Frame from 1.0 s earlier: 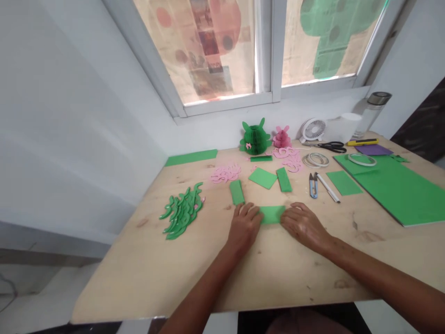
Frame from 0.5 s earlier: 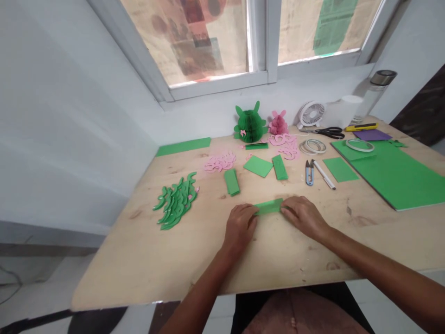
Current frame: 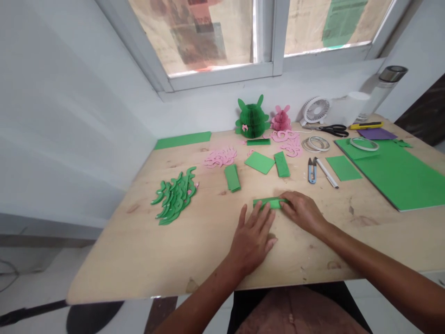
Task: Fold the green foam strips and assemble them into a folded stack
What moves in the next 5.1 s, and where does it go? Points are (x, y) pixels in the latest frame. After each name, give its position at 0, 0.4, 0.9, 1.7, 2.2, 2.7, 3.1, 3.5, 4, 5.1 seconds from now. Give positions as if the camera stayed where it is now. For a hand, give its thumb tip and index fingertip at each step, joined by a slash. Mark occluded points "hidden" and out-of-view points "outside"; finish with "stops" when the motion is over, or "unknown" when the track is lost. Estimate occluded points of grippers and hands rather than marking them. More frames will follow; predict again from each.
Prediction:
left hand: (277, 240)/(276, 216) (275, 235)/(273, 213) (261, 221)/(267, 221) (258, 209)/(259, 203) (257, 210)/(260, 201) (256, 210)/(260, 203) (262, 217)/(266, 206) (269, 229)/(268, 211) (269, 229)/(268, 211) (270, 235)/(267, 214)
right hand: (283, 203)/(280, 202) (284, 204)/(278, 205) (287, 218)/(280, 219) (286, 208)/(284, 212) (282, 226)/(271, 215) (275, 230)/(269, 210) stops

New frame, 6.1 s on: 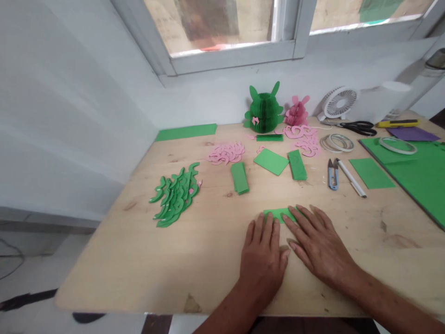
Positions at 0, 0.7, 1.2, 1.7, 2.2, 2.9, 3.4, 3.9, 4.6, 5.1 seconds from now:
green foam strip: (280, 214) (281, 214) (286, 215) (282, 217) (283, 215) (286, 217) (287, 219) (284, 222) (289, 219) (290, 218)
left hand: (285, 250)/(280, 224) (285, 248)/(280, 223) (285, 248)/(280, 224) (275, 250)/(270, 227) (287, 257)/(283, 228) (285, 257)/(283, 229) (282, 255)/(284, 232) (292, 228)/(292, 231) (294, 223)/(294, 232) (295, 221)/(294, 231)
right hand: (291, 242)/(282, 218) (290, 239)/(281, 223) (312, 237)/(301, 218) (294, 247)/(287, 225) (293, 247)/(285, 225) (299, 217)/(298, 213) (299, 216)/(301, 218) (302, 232)/(300, 235) (305, 238)/(309, 246) (306, 238)/(307, 248)

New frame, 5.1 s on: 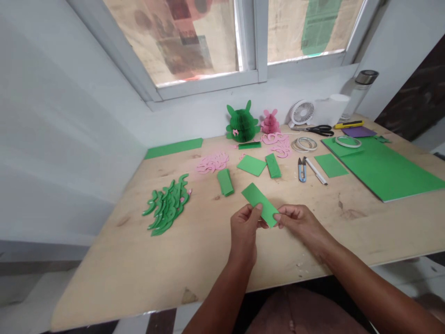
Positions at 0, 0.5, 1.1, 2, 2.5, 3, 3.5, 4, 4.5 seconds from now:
green foam strip: (261, 204) (263, 202) (262, 203) (260, 205) (258, 204) (258, 204) (258, 204) (269, 210) (274, 220)
left hand: (264, 205)/(265, 214) (274, 216)/(272, 220) (269, 214)/(269, 220) (265, 216)/(266, 225) (268, 220)/(268, 226) (266, 223)/(266, 233) (267, 224)/(266, 232) (270, 229)/(263, 237) (271, 240)/(265, 246)
right hand: (273, 217)/(276, 225) (275, 214)/(277, 223) (274, 215)/(277, 225) (270, 217)/(273, 226) (269, 218)/(272, 228) (268, 218)/(271, 227) (267, 220)/(269, 227) (263, 220)/(265, 224) (264, 213)/(273, 220)

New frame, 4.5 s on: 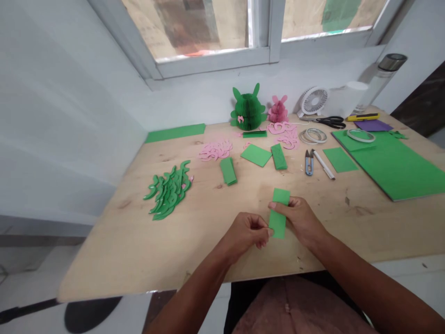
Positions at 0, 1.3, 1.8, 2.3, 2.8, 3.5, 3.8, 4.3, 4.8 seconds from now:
green foam strip: (279, 213) (275, 222) (278, 227) (278, 227) (277, 227) (282, 216) (281, 208) (263, 209) (228, 169)
left hand: (275, 233)/(269, 238) (276, 209)/(272, 226) (279, 213)/(273, 229) (279, 213)/(274, 229) (278, 210)/(274, 225) (273, 227)/(267, 246) (265, 232)/(260, 250) (257, 205)/(256, 215) (221, 169)/(223, 177)
right hand: (270, 206)/(277, 212) (272, 204)/(274, 205) (269, 204)/(275, 212) (272, 200)/(275, 205) (271, 203)/(275, 208) (279, 189)/(282, 197) (281, 185)/(284, 192) (265, 183)/(266, 191) (284, 165)/(282, 160)

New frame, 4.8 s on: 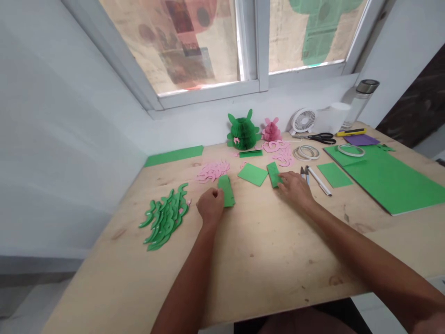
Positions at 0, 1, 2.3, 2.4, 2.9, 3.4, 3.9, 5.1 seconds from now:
green foam strip: (226, 191) (226, 182) (229, 191) stops
green foam square: (334, 174) (332, 173) (332, 173) (332, 173) (281, 225) (276, 229) (279, 227) (285, 233)
green foam rectangle: (252, 174) (252, 174) (271, 207) (270, 213) (267, 218) (266, 218) (263, 223) (260, 196)
left hand: (219, 191)/(221, 199) (237, 195)/(237, 192) (268, 211)/(264, 218) (271, 222)/(267, 228) (277, 236)/(277, 237) (266, 235)/(270, 226) (266, 231)/(265, 239) (248, 229)/(262, 211)
right hand: (280, 183)/(278, 178) (320, 175)/(320, 170) (337, 182)/(334, 186) (337, 180)/(335, 185) (288, 225)/(281, 219) (280, 241)/(271, 227) (286, 245)/(279, 229) (308, 244)/(303, 248)

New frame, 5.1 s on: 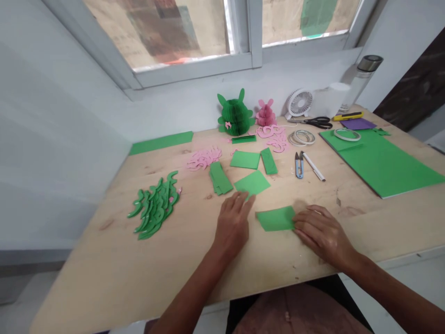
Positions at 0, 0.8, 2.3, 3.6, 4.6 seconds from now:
left hand: (240, 216)/(255, 198) (272, 244)/(278, 228) (283, 253)/(278, 226) stops
right hand: (300, 229)/(295, 232) (289, 220)/(287, 220) (292, 234)/(283, 217) (292, 233)/(283, 217) (286, 233)/(275, 220)

